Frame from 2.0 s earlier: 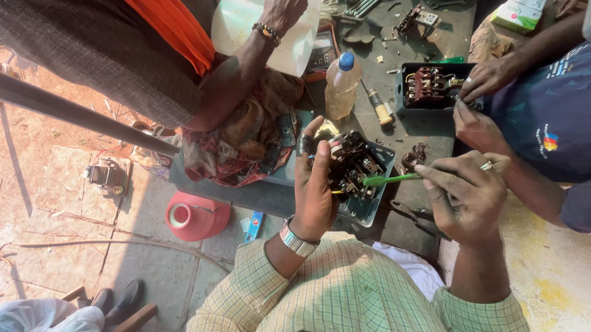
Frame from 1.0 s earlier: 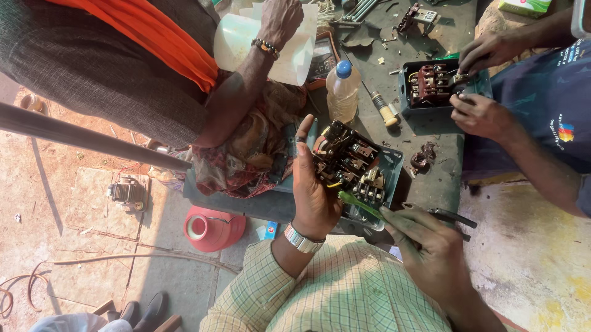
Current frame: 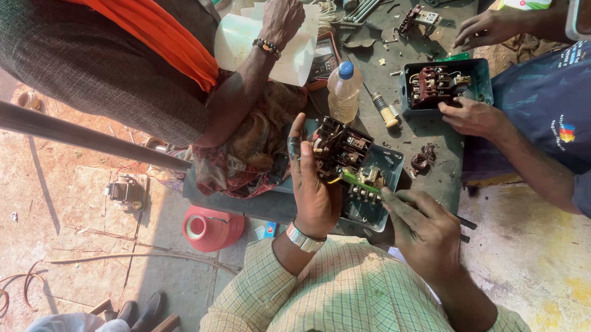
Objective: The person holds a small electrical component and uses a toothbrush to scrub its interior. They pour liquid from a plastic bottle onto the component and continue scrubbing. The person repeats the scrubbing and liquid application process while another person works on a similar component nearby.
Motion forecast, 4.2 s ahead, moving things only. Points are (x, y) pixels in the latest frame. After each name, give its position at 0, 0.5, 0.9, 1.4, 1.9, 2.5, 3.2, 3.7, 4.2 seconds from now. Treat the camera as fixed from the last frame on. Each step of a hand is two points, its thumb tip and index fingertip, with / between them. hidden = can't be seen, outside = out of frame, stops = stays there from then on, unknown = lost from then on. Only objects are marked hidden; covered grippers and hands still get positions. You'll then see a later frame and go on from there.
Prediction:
green toothbrush: (371, 189) (377, 197) (376, 208) (380, 201) (387, 175) (408, 171) (422, 177) (417, 186) (425, 198)
black relay block with red and yellow wires: (341, 150) (344, 155) (350, 159) (345, 158) (365, 172) (365, 176) (366, 182) (375, 193) (372, 202)
left hand: (304, 143)/(304, 115) (307, 145)/(310, 118) (318, 148)/(312, 118) (309, 144)/(310, 120) (339, 148)/(353, 132) (348, 155)/(354, 131) (380, 203)/(362, 135) (392, 212)/(373, 142) (392, 222)/(381, 153)
right hand: (390, 210)/(388, 195) (394, 207)/(389, 190) (402, 245)/(383, 202) (402, 221)/(391, 202) (412, 185)/(393, 171) (432, 181)/(422, 169) (446, 178)/(440, 172) (432, 187)/(425, 179) (449, 199)/(441, 192)

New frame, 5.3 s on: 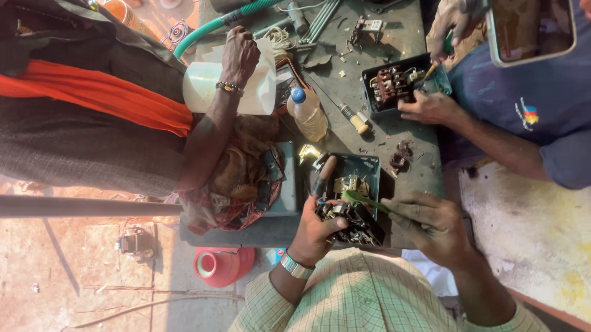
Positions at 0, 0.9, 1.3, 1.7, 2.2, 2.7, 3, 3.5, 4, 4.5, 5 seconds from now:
green toothbrush: (374, 205) (376, 197) (334, 213) (378, 201) (359, 198) (354, 207) (349, 210) (376, 208) (356, 213) (364, 212) (355, 220)
black relay block with red and yellow wires: (351, 221) (342, 198) (314, 189) (321, 213) (326, 216) (327, 216) (332, 218) (326, 217) (324, 215) (323, 207) (290, 196)
left hand: (347, 224)/(331, 162) (330, 200)/(310, 158) (272, 185)/(296, 157) (277, 178)/(312, 155) (302, 188)/(315, 161) (304, 190)/(313, 161) (309, 189)/(320, 160) (304, 192)/(318, 162) (297, 186)/(317, 161) (296, 181)/(317, 161) (263, 179)/(284, 153)
right hand: (389, 218)/(381, 205) (352, 223)/(352, 204) (340, 231)/(337, 204) (394, 206)/(395, 196) (375, 201)/(371, 192) (375, 209)/(370, 198) (375, 211)/(371, 201) (386, 212)/(379, 200) (382, 218)/(375, 206) (381, 217)/(375, 207) (365, 235)/(354, 221)

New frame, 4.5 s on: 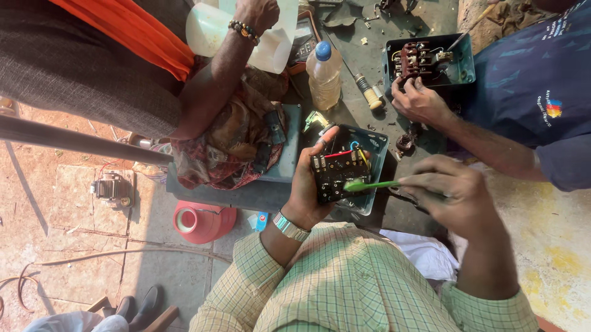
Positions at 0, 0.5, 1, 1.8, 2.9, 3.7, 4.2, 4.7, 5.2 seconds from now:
green toothbrush: (386, 184) (367, 193) (386, 197) (356, 182) (393, 169) (356, 183) (375, 180) (417, 166) (371, 178)
black relay block with red and yellow wires: (342, 174) (310, 157) (333, 174) (330, 165) (302, 164) (328, 172) (332, 177) (323, 184) (328, 191)
left hand: (319, 142)/(341, 125) (285, 135)/(310, 110) (301, 147)/(312, 108) (291, 139)/(315, 115) (266, 146)/(288, 110) (294, 146)/(316, 120) (303, 147)/(324, 121) (319, 182)/(319, 119) (313, 181)/(333, 116)
right hand: (403, 192)/(401, 180) (377, 209)/(365, 194) (392, 195)/(373, 183) (385, 193)/(365, 183) (402, 192)/(401, 173) (388, 185)/(368, 181) (394, 178)/(378, 175) (430, 170)/(428, 162) (387, 188)/(383, 173)

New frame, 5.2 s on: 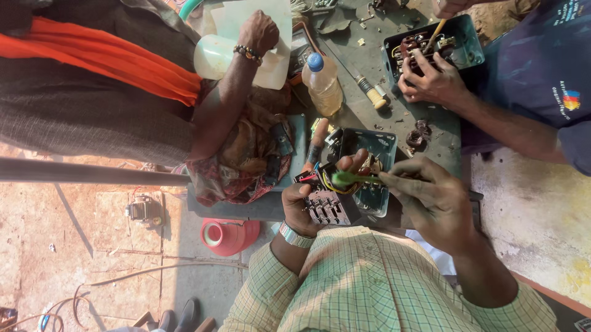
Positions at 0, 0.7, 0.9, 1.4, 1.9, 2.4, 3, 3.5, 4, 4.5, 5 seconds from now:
green toothbrush: (369, 179) (361, 180) (372, 200) (362, 185) (356, 180) (329, 201) (434, 157) (442, 161) (453, 163) (449, 164) (415, 168)
black relay block with red and yellow wires: (328, 196) (314, 189) (310, 192) (313, 189) (306, 179) (312, 173) (283, 169) (291, 163) (333, 141) (371, 106) (364, 102)
left hand: (310, 188)/(327, 121) (298, 184)/(315, 119) (294, 185)/(312, 119) (298, 179)/(316, 125) (286, 162)/(302, 121) (288, 158)/(302, 122) (273, 168)/(253, 135) (284, 155)/(266, 135) (352, 161)/(322, 118) (381, 127)/(369, 80) (320, 150)/(329, 131)
right hand: (388, 187)/(380, 173) (381, 190)/(374, 181) (386, 205)/(374, 192) (383, 202)/(372, 191) (371, 185)/(365, 178) (355, 199)/(339, 199) (427, 169)/(428, 157) (434, 168)/(435, 160) (444, 171)/(445, 164) (442, 171)/(443, 164) (420, 176)/(417, 168)

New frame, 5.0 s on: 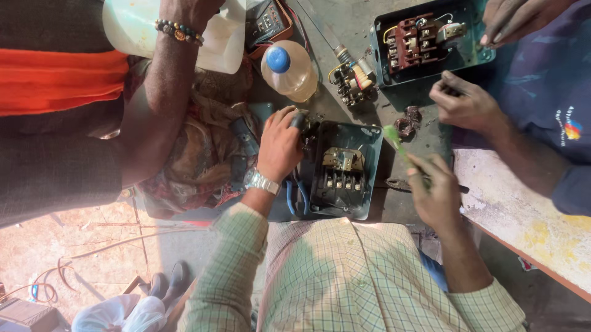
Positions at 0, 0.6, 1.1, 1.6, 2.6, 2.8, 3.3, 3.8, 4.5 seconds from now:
green toothbrush: (406, 157) (371, 151) (362, 165) (349, 185) stops
black contact carrier with metal bracket: (303, 131) (303, 128) (278, 226) (279, 266) (332, 258) (321, 266) (306, 281) (305, 297) (305, 277)
plastic bottle with blue cap: (289, 71) (289, 71) (287, 98) (393, 288) outside outside outside outside outside
left hand: (295, 138)/(305, 115) (297, 129)/(311, 101) (277, 228)/(254, 188) (282, 248)/(263, 223) (323, 248)/(324, 203) (320, 249)/(319, 218) (312, 260)/(302, 231) (307, 266)/(303, 243) (305, 256)/(287, 212)
right hand: (411, 170)/(408, 158) (382, 146)/(384, 124) (275, 111)/(289, 64) (366, 276)/(375, 285) (442, 331)/(450, 320) outside/(437, 316) outside/(417, 323) (434, 326)/(436, 300) (434, 316)/(448, 301)

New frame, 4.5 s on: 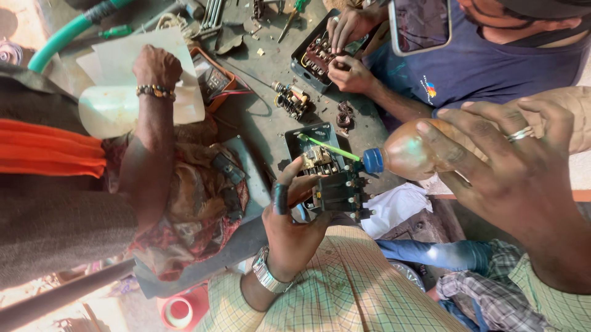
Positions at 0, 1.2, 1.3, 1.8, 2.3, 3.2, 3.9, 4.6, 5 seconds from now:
black contact carrier with metal bracket: (338, 193) (331, 185) (330, 184) (312, 177) (302, 173) (315, 153) (319, 141) (327, 123) (327, 117)
plastic bottle with blue cap: (466, 140) (439, 164) (439, 162) (439, 140) (457, 146) (434, 115) (431, 101) (469, 71) (472, 83)
left hand: (332, 205)/(299, 157) (322, 198)/(300, 152) (321, 198)/(300, 153) (314, 196)/(263, 143) (321, 187)/(262, 131) (330, 178)/(278, 127) (340, 156)/(296, 125) (350, 137)/(297, 103) (351, 136)/(303, 101)
right hand: (438, 166)/(428, 130) (408, 185)/(381, 160) (409, 180)/(381, 159) (429, 168)/(411, 123) (460, 161)/(430, 127) (351, 60)/(337, 53) (386, 64)/(365, 49) (473, 89)/(447, 50) (483, 92)/(453, 59)

